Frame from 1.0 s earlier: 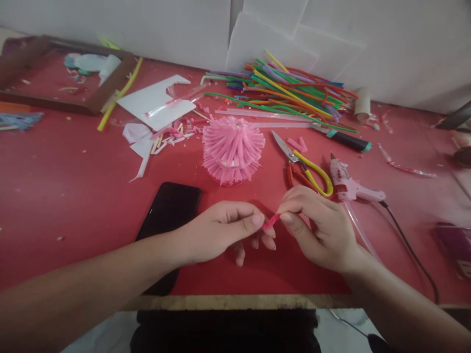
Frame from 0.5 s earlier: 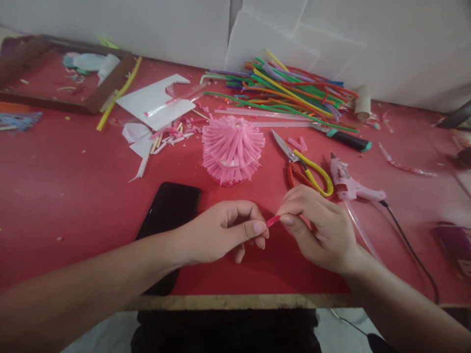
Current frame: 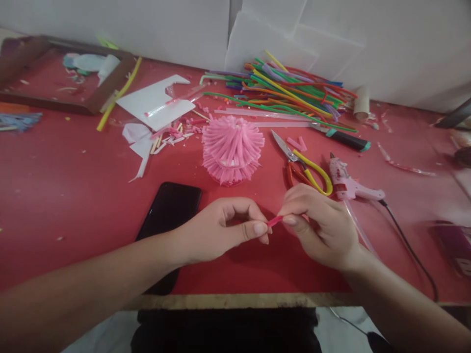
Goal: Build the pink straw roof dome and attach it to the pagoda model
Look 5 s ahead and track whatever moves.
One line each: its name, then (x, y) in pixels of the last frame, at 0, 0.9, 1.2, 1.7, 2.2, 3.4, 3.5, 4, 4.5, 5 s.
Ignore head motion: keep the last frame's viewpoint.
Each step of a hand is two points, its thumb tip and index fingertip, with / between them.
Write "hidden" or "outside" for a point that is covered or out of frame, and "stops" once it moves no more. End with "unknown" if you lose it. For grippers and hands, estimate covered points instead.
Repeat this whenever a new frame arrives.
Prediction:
hot pink pipe cleaner: (274, 222) (260, 225) (265, 208) (264, 216) (267, 231) (263, 212) (264, 213) (266, 221) (262, 214) (267, 225)
left hand: (273, 227)/(263, 240) (268, 209)/(252, 221) (268, 209)/(264, 209) (263, 218)/(253, 229) (270, 236)/(260, 242) (258, 217)/(258, 222) (259, 218)/(259, 224) (265, 226)/(254, 230) (258, 224)/(253, 231) (268, 227)/(258, 228)
right hand: (284, 216)/(281, 224) (268, 234)/(266, 237) (275, 221)/(273, 224) (274, 223)/(268, 209) (274, 233)/(273, 241) (264, 217)/(265, 220) (264, 218)/(266, 219) (271, 221)/(267, 227) (266, 214)/(263, 216) (278, 224)/(267, 231)

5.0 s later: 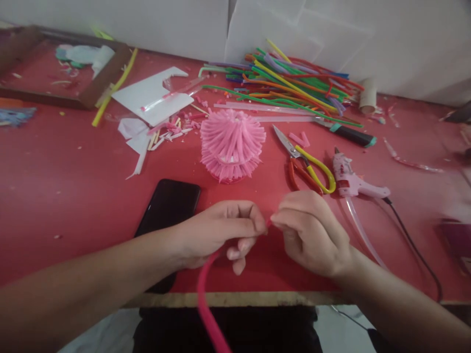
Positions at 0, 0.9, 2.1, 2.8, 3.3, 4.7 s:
hot pink pipe cleaner: (268, 224) (269, 225) (265, 203) (270, 215) (265, 209) (280, 242)
left hand: (268, 226)/(258, 227) (267, 230)/(257, 238) (262, 215)/(260, 214) (257, 222)/(261, 224) (254, 212)/(252, 222) (257, 228)/(257, 238)
right hand: (279, 223)/(268, 230) (272, 224)/(272, 227) (288, 187)/(288, 184) (288, 207)/(273, 210) (278, 214)/(273, 215) (277, 212)/(267, 223)

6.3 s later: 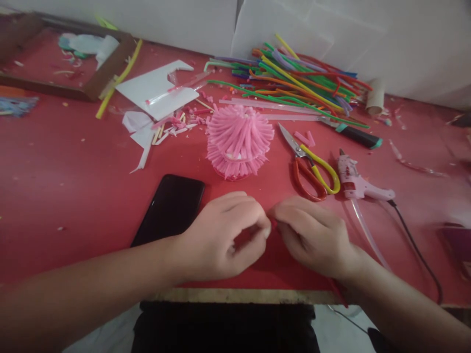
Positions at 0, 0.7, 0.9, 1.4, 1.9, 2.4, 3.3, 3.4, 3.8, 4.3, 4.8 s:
hot pink pipe cleaner: (270, 214) (268, 214) (265, 219) (279, 238) (274, 215) (268, 220) (268, 223) (269, 224) (280, 238) (265, 207) (273, 235)
left hand: (262, 228)/(261, 237) (257, 216)/(256, 226) (256, 217)/(257, 226) (272, 241)/(263, 248) (272, 220)/(261, 224) (257, 223)/(259, 232) (258, 219)/(260, 225) (259, 228)/(259, 234) (275, 247)/(270, 253) (262, 206)/(256, 216) (266, 244)/(259, 248)
right hand: (281, 218)/(269, 225) (280, 220)/(266, 221) (284, 223)/(271, 226) (278, 221)/(283, 220) (286, 223)/(273, 229) (281, 225)/(270, 227) (282, 237)/(270, 234) (284, 236)/(270, 236) (289, 217)/(289, 218) (281, 228)/(274, 231) (275, 226)/(280, 227)

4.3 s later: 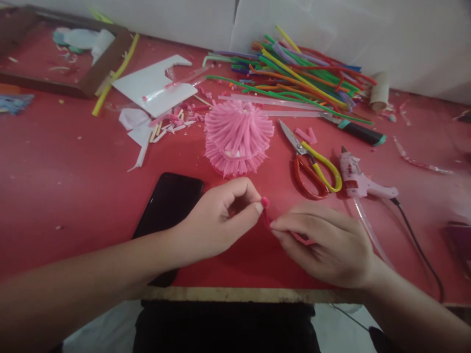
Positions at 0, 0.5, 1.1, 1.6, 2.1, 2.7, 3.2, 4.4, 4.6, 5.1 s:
hot pink pipe cleaner: (265, 206) (272, 234) (265, 205) (271, 225) (265, 202) (275, 238) (265, 211) (265, 218) (268, 228) (281, 239)
left hand: (262, 205)/(255, 215) (265, 244)/(258, 248) (263, 206)/(254, 215) (260, 237)/(255, 245) (263, 201)/(250, 213) (266, 248)/(261, 252) (256, 217)/(254, 223) (253, 218)/(253, 225) (262, 236)/(256, 242) (277, 244)/(266, 250)
right hand: (281, 227)/(273, 231) (275, 225)/(280, 227) (280, 224)/(276, 229) (274, 227)/(278, 232) (280, 225)/(271, 225) (282, 220)/(282, 223) (275, 238)/(281, 247) (273, 233)/(270, 235) (272, 235)/(271, 237) (285, 227)/(287, 228)

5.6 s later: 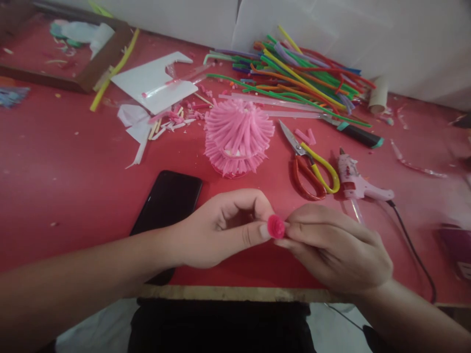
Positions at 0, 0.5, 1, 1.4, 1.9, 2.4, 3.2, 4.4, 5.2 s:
hot pink pipe cleaner: (276, 227) (277, 233) (267, 229) (275, 220) (276, 220) (277, 219) (274, 220) (271, 212) (271, 209)
left hand: (277, 228)/(269, 237) (279, 235)/(271, 245) (268, 233)/(260, 237) (276, 223)/(268, 225) (280, 224)/(273, 208) (276, 218)/(275, 207) (277, 220)/(269, 197) (275, 219)/(268, 205) (278, 226)/(266, 199)
right hand: (281, 237)/(281, 241) (267, 247)/(285, 235) (273, 232)/(268, 232) (276, 224)/(274, 224) (271, 229)/(277, 229) (271, 228)/(276, 223) (269, 227)/(272, 217) (276, 216)/(278, 217) (276, 211)/(278, 217)

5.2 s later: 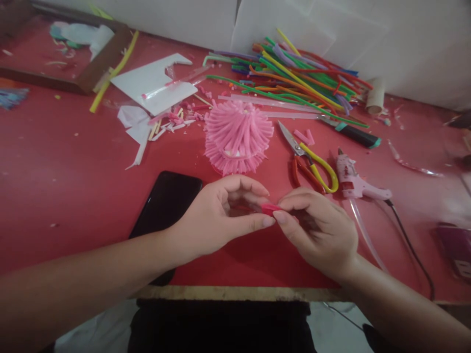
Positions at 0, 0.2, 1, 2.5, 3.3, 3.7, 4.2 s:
hot pink pipe cleaner: (271, 209) (270, 209) (270, 209) (267, 208) (269, 214) (275, 237) (271, 220)
left hand: (277, 225)/(266, 199) (277, 226)/(265, 201) (280, 222)/(267, 201) (276, 216)/(267, 191) (276, 219)/(266, 198) (277, 242)/(266, 222) (280, 228)/(267, 213)
right hand: (276, 210)/(278, 216) (276, 210)/(278, 216) (276, 211)/(279, 217) (275, 209)/(277, 216) (272, 223)/(279, 229) (265, 256)/(269, 234) (268, 230)/(272, 233)

